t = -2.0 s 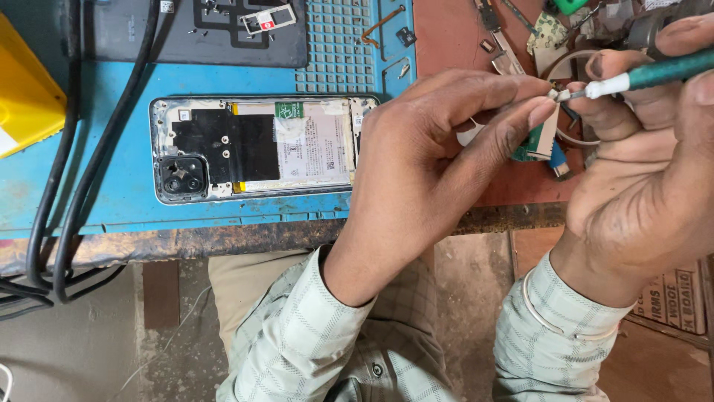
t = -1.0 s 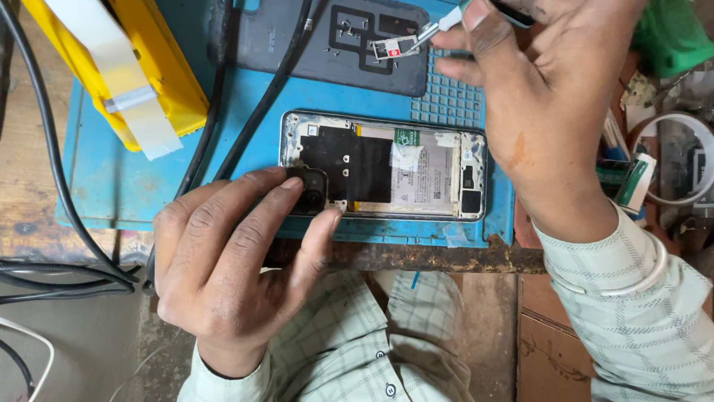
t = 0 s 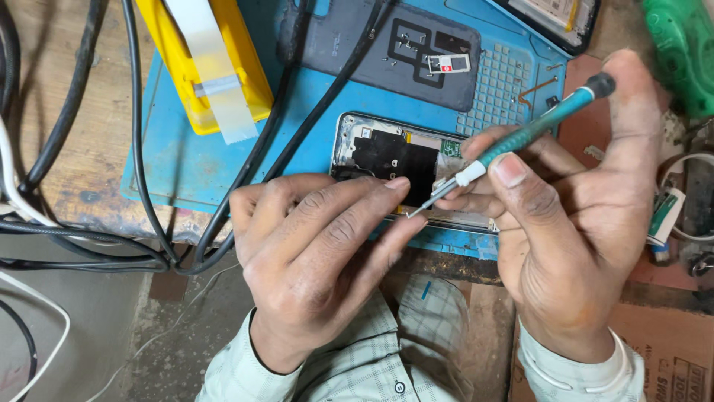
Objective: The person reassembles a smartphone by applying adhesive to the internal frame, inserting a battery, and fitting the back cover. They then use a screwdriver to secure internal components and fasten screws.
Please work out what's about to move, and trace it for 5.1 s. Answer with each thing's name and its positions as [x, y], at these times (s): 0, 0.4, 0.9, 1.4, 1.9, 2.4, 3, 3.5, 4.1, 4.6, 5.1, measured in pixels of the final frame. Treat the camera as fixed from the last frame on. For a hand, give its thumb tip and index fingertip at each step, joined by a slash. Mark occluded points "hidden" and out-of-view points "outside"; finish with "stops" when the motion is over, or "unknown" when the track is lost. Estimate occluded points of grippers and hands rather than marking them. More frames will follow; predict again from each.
teal precision screwdriver: [513, 142] [523, 149] [545, 163] [547, 169] [521, 153] [495, 164] [458, 139] [452, 124] [454, 129] [457, 56] [456, 59]
tiny silver screw: [408, 216] [406, 215] [402, 214] [402, 198] [407, 181] [394, 186] [399, 180] hidden hidden hidden hidden
left hand: [418, 219]/[397, 182] [404, 217]/[393, 202] [398, 219]/[387, 204] [401, 226]/[378, 185] [322, 241]/[330, 179] [379, 252]/[370, 190] [375, 242]/[378, 178] [373, 246]/[367, 178] [372, 241]/[366, 174] [377, 255]/[380, 186] [378, 255]/[382, 186]
right hand: [514, 155]/[624, 41] [510, 176]/[643, 84] [507, 191]/[670, 119] [496, 181]/[508, 160] [480, 168]/[520, 136] [463, 177]/[532, 132] [436, 185]/[523, 96] [419, 180]/[526, 57] [422, 176]/[490, 75] [518, 58]/[518, 46] [521, 66]/[548, 31]

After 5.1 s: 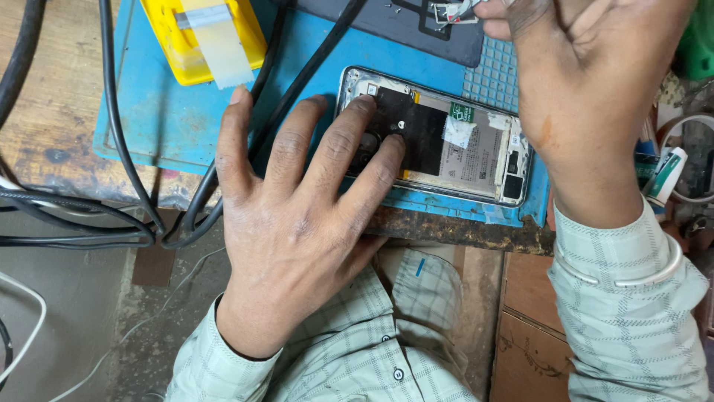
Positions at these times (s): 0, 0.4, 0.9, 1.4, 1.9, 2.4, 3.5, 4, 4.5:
teal precision screwdriver: [471, 4] [550, 38] [514, 39] [520, 39] [521, 59] [466, 57] [490, 72] [483, 64] [504, 46]
tiny silver screw: hidden [421, 124] [402, 127] stops
left hand: [384, 219]/[394, 139] [382, 222]/[373, 147] [379, 228]/[375, 147] [379, 227]/[375, 147] [381, 226]/[376, 145] [387, 220]/[373, 147] [384, 230]/[369, 155] [376, 237]/[371, 164] [377, 238]/[376, 166]
right hand: [539, 13]/outside [525, 80]/[631, 18] [497, 88]/[640, 1] [494, 105]/[627, 24] [462, 87]/[511, 48] [443, 89]/[501, 31] [449, 113]/[595, 5] [500, 81]/outside outside

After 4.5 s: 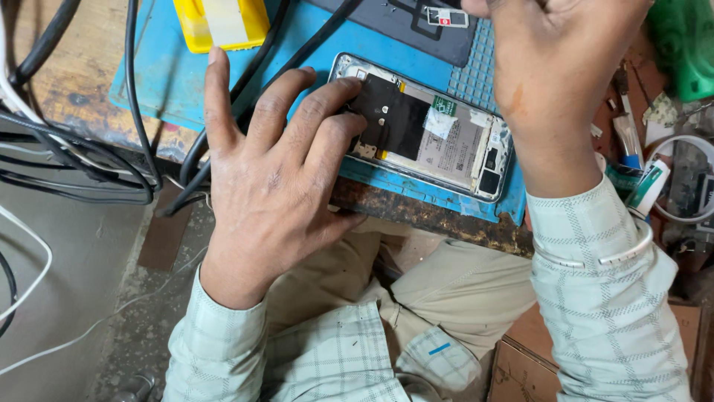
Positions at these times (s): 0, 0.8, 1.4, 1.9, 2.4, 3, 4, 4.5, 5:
teal precision screwdriver: [464, 12] outside [482, 115] [484, 119] [484, 116] [491, 124] [465, 105] [453, 114] [489, 149]
tiny silver screw: hidden [410, 56] [383, 146] [384, 147] [381, 144] [381, 141] [367, 128] [372, 134] [367, 153]
left hand: [357, 202]/[353, 122] [398, 201]/[345, 104] [389, 189]/[332, 169] [390, 184]/[333, 164] [389, 181]/[332, 163] [388, 182]/[332, 164] [388, 181]/[336, 168] [391, 184]/[336, 168] [368, 161]/[341, 145]
right hand: outside [526, 4]/outside [478, 122]/[552, 82] [478, 126]/[553, 102] [473, 116]/[524, 102] [457, 132]/[486, 103] [417, 147]/[430, 91] [409, 161]/[405, 116] [428, 195]/[417, 149]

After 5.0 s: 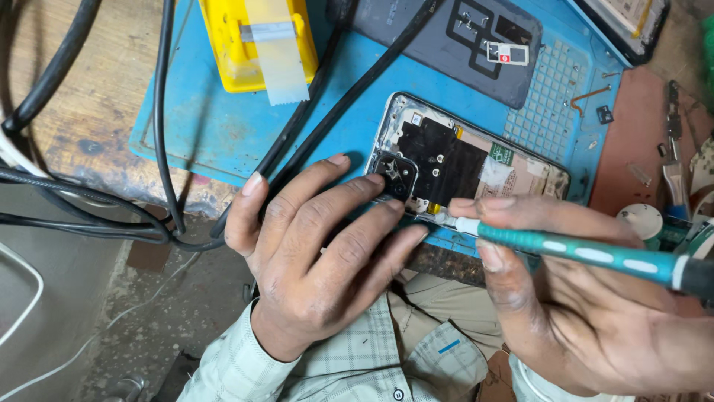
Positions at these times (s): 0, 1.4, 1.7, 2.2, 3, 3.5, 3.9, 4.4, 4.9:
teal precision screwdriver: [569, 248] [575, 237] [578, 234] [579, 264] [595, 204] [558, 112] [534, 74] [498, 52] [515, 74]
tiny silver screw: [415, 217] [406, 241] [406, 238] [406, 241] [429, 191] [408, 134] [406, 130] [396, 131] [403, 132]
left hand: [418, 230]/[390, 213] [409, 242]/[398, 225] [405, 242]/[398, 229] [403, 241]/[397, 229] [425, 247]/[391, 201] [444, 266]/[396, 181] [436, 260]/[395, 183] [438, 281]/[420, 198] [422, 240]/[437, 197]
right hand: [483, 278]/[479, 225] [504, 255]/[506, 242] [509, 262]/[506, 242] [485, 275]/[502, 231] [501, 223]/[539, 179] [481, 151]/outside [445, 123]/outside [455, 129]/outside [436, 125]/outside

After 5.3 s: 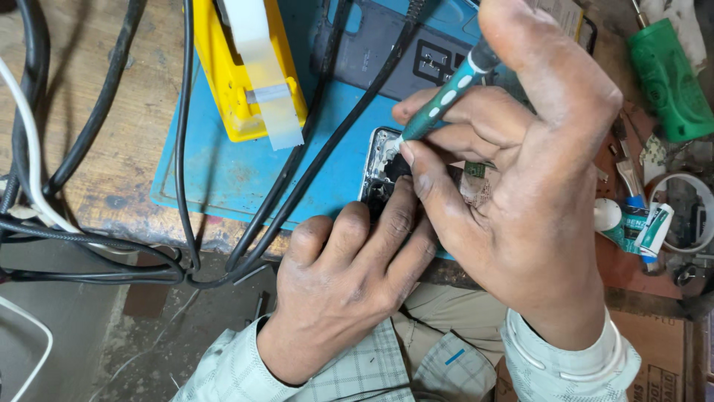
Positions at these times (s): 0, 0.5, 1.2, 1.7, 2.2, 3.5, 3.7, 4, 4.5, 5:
teal precision screwdriver: [443, 99] [527, 3] [575, 9] [558, 145] [556, 152] [558, 75] [499, 69] [480, 67] [469, 63] [453, 71]
tiny silver screw: hidden hidden [461, 78] [426, 236] [418, 231] [411, 137] [387, 143] [378, 148] [383, 133] [388, 136]
left hand: [413, 238]/[418, 204] [408, 245]/[420, 215] [412, 285]/[430, 211] [415, 246]/[413, 206] [407, 244]/[407, 218] [408, 250]/[411, 222] [412, 248]/[417, 218] [408, 250]/[409, 223] stops
right hand: [432, 140]/[576, 12] [536, 21]/outside [558, 36]/outside [516, 177]/[507, 194] [519, 182]/[509, 188] [495, 113]/[614, 70] [453, 106]/[617, 20] [445, 107]/outside [441, 98]/outside [438, 120]/[564, 17]

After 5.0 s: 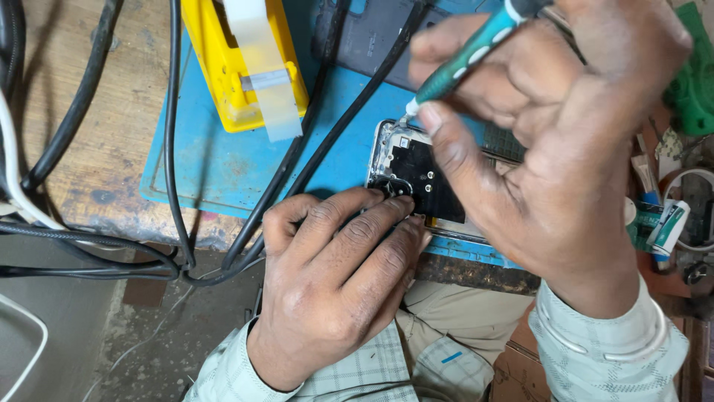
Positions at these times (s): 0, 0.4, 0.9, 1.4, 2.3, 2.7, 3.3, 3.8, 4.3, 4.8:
teal precision screwdriver: [469, 56] [462, 60] [498, 56] [493, 62] [595, 196] [587, 202] [538, 215] [494, 214] [492, 208] [503, 192]
tiny silver screw: [396, 126] [394, 129] [404, 129] [417, 138] [428, 228] [429, 228] [404, 221] [403, 219] stops
left hand: [417, 244]/[416, 224] [417, 251]/[405, 229] [415, 243]/[423, 220] [422, 243]/[434, 223] [423, 234]/[414, 216] [423, 233]/[422, 216] [422, 263]/[368, 209] [418, 256]/[384, 207] [380, 232]/[384, 205] [380, 231]/[391, 207]
right hand: [450, 110]/outside [432, 108]/[575, 9] [448, 123]/[582, 15] [443, 113]/[614, 30] [516, 217]/[517, 217] [493, 225]/[497, 207] [476, 229]/[671, 188] [407, 231]/[460, 134] [465, 237]/[588, 148] [454, 225]/[593, 123]

